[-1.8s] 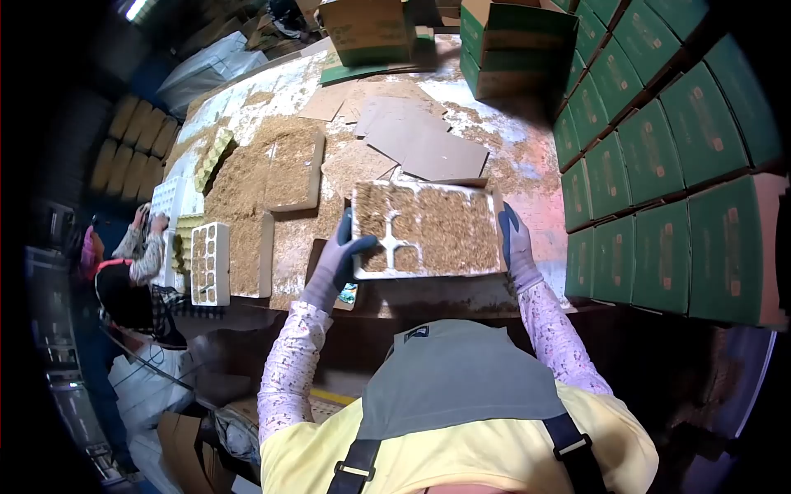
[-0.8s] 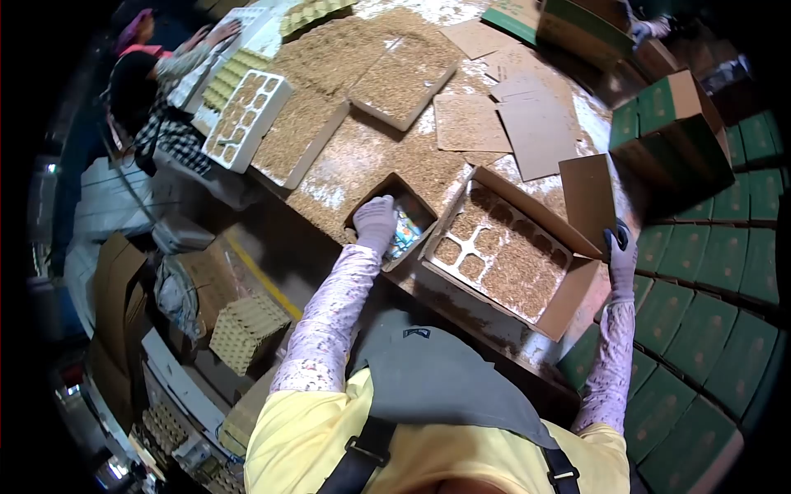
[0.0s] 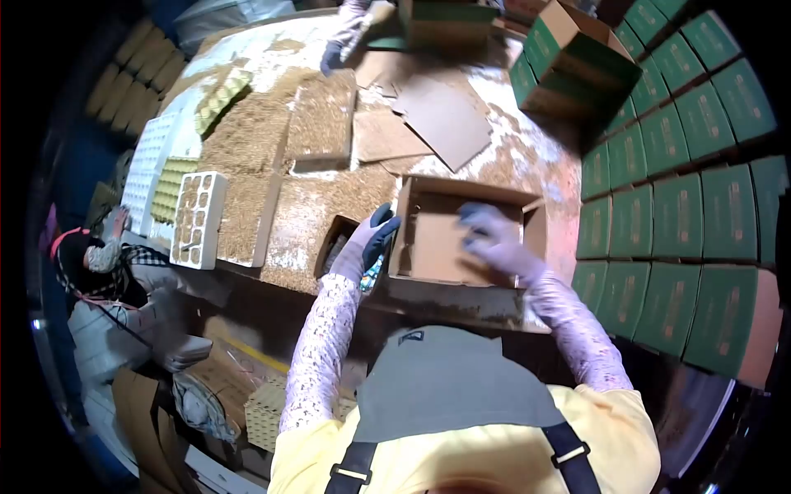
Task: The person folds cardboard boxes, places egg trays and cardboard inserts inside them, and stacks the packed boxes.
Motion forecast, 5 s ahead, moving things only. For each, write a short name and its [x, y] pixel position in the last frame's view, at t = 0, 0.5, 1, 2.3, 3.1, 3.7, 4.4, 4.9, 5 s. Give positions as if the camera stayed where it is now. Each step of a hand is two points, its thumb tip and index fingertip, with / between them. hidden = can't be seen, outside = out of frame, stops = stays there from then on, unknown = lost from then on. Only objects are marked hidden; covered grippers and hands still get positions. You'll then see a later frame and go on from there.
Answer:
green and brown cardboard box: [467, 237] [484, 249] [595, 210] hidden [767, 328] [740, 371] stops
cardboard insert sheet: [451, 247] [524, 249] [633, 254] hidden hidden hidden hidden hidden hidden
left hand: [397, 219]/[392, 208] [439, 228]/[429, 203] [454, 236]/[477, 228] [758, 288]/[768, 281] [775, 303]/[784, 270] [641, 300]/[632, 296] [599, 294]/[588, 296] [509, 345]/[521, 319] [512, 348]/[522, 323]
right hand: [469, 244]/[464, 223] [538, 244]/[526, 243] [701, 327]/[693, 293] [756, 362]/[759, 353] [748, 364]/[753, 360] [654, 340]/[662, 344] [649, 339]/[645, 322] [535, 401]/[528, 395] [521, 403]/[516, 398]

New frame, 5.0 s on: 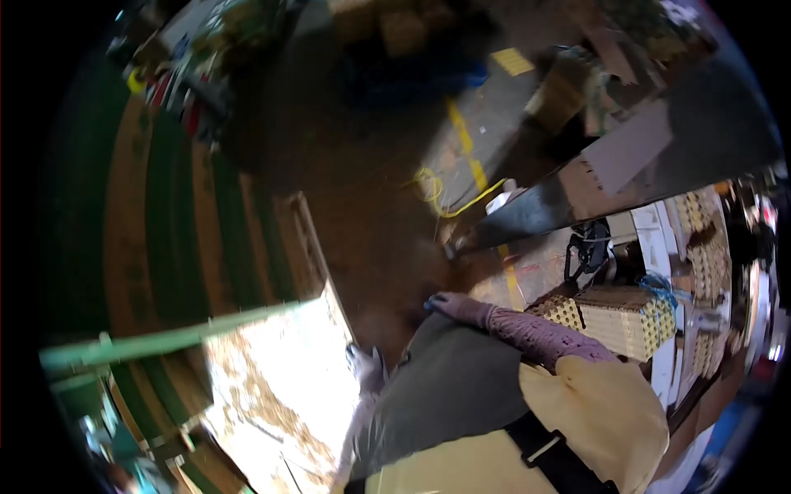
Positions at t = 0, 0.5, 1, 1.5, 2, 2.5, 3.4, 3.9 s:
small brown box of packets: [386, 488] [386, 488] [386, 488] [383, 485] [364, 489] outside stops
left hand: [376, 348]/[349, 346] [389, 349]/[377, 353] [446, 407]/[438, 416] [400, 475]/[397, 491] [382, 482]/outside outside outside outside
right hand: [429, 303]/[429, 300] [478, 304]/[469, 298] [490, 299]/[483, 293] [442, 347]/[432, 339] [395, 421]/[381, 419] outside outside outside/[336, 472]

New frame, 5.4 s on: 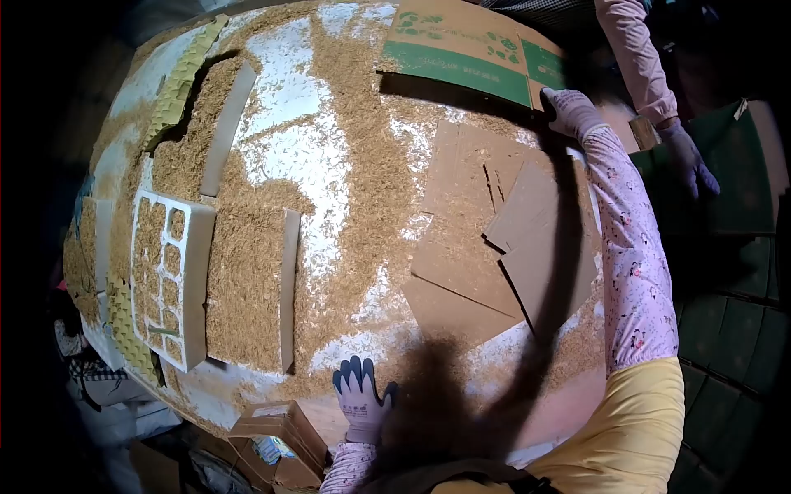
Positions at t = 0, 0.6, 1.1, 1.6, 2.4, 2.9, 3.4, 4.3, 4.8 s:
green and brown cardboard box: [476, 56] [485, 40] [480, 28] outside [478, 458] outside outside outside outside
left hand: [389, 387]/[366, 362] [390, 387]/[366, 365] [392, 387]/[366, 364] [359, 481]/[323, 478] [421, 474]/[429, 457] outside outside outside outside
right hand: [554, 121]/[547, 95] [543, 124]/[547, 105] [563, 88]/[564, 77] outside [534, 433]/[557, 426] [591, 471]/[578, 472] outside [559, 458]/[564, 448] outside

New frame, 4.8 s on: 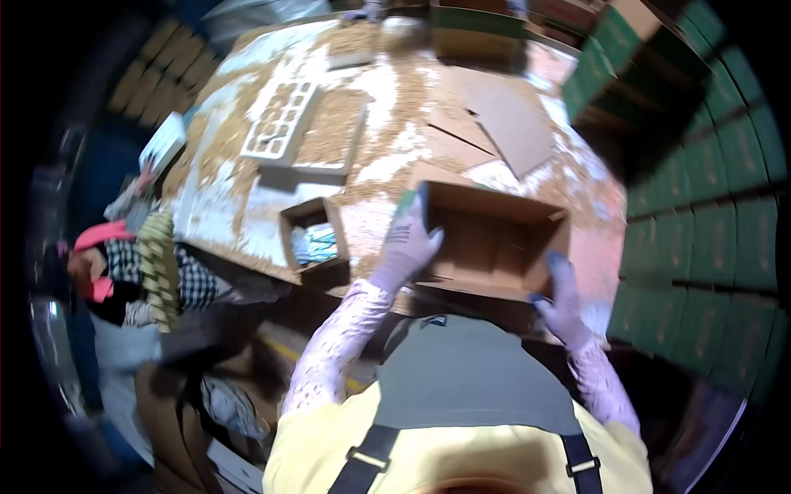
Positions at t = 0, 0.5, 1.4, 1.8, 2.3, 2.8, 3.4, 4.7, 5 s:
white foam egg tray with visible cells: [281, 121] [282, 123] [505, 203] [499, 233] [487, 236] [487, 236] [487, 236] hidden hidden
foam egg tray covered in sawdust: [331, 132] [331, 132] [331, 132] [331, 132] [331, 132] [324, 121] [436, 157] [489, 241] [489, 241]
green and brown cardboard box: [488, 241] [491, 248] [494, 287] [499, 296] [490, 230] stops
cardboard insert sheet: [515, 131] [515, 131] [515, 131] [515, 131] [515, 131] [515, 131] [515, 131] [515, 131] [533, 132]
left hand: [443, 228]/[422, 190] [288, 159]/[279, 159] [406, 199]/[430, 191] [456, 231]/[447, 217] [337, 145]/[319, 145] [306, 146]/[315, 145] [348, 189]/[363, 177] [428, 220]/[417, 211] [317, 225]/[306, 227]
right hand: [532, 293]/[550, 260] [567, 264]/[575, 262] [573, 248]/[561, 241] [573, 248]/[559, 242] [556, 252]/[561, 244] [560, 251]/[566, 252] [566, 246]/[561, 252] [509, 169]/[522, 143] [555, 159]/[557, 137]

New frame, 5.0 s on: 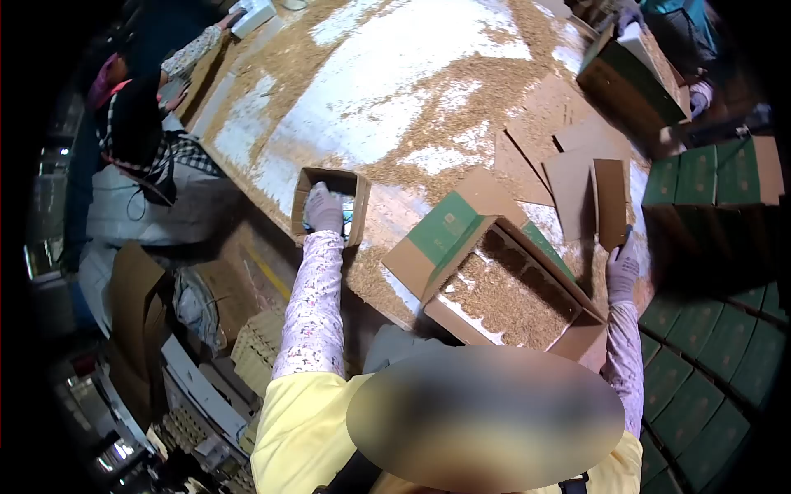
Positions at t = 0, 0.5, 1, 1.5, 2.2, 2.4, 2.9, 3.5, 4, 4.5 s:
green and brown cardboard box: [513, 290] [513, 290] [509, 294] [534, 319] [572, 376] stops
green and brown cardboard box: [445, 228] [445, 228] [445, 228] [445, 228] [468, 257] [461, 257] [571, 267] [663, 326] [558, 182] [451, 346]
cardboard insert sheet: [608, 204] [625, 371] [522, 330] [588, 398] stops
left hand: [338, 194]/[324, 190] [472, 258]/[475, 233] [469, 241]/[473, 230] [481, 246]/[481, 234] [434, 316]/[443, 276] [414, 315]/[427, 270] [530, 328]/[544, 318] [639, 351]/[641, 335] [528, 246]/[519, 228] [349, 362]/[375, 348]
right hand: [616, 249]/[630, 228] [614, 390]/[632, 378] [568, 354]/[578, 334] [562, 358]/[553, 342] [496, 352]/[504, 360] [501, 353]/[495, 362] [620, 302]/[603, 286] [686, 305]/[678, 308] [610, 152]/[607, 160] [506, 411]/[510, 381]

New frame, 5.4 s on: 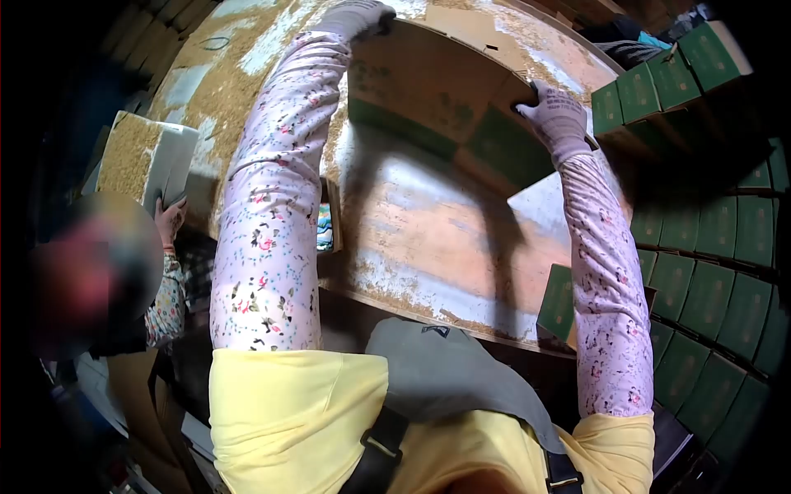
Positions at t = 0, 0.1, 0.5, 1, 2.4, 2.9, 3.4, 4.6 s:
green and brown cardboard box: [445, 105] [460, 83] [417, 349] [281, 425] [309, 399] [311, 394] [297, 373] [330, 338]
foam egg tray covered in sawdust: [148, 161] [148, 161] [148, 161] [148, 161] [148, 161] [148, 161] [148, 161] [342, 84]
left hand: [387, 20]/[380, 26] [388, 19]/[389, 12] [343, 387]/[340, 374] [215, 390]/[220, 366] [307, 430]/[322, 411] [273, 377]/[307, 385] [227, 248]/[231, 185] [297, 117]/[311, 127]
right hand: [519, 104]/[534, 87] [531, 102]/[547, 89] [552, 339]/[599, 330] [476, 417]/[476, 426] [489, 434]/[505, 437] [325, 467]/[334, 447] [287, 428]/[295, 414] [428, 385]/[452, 377]

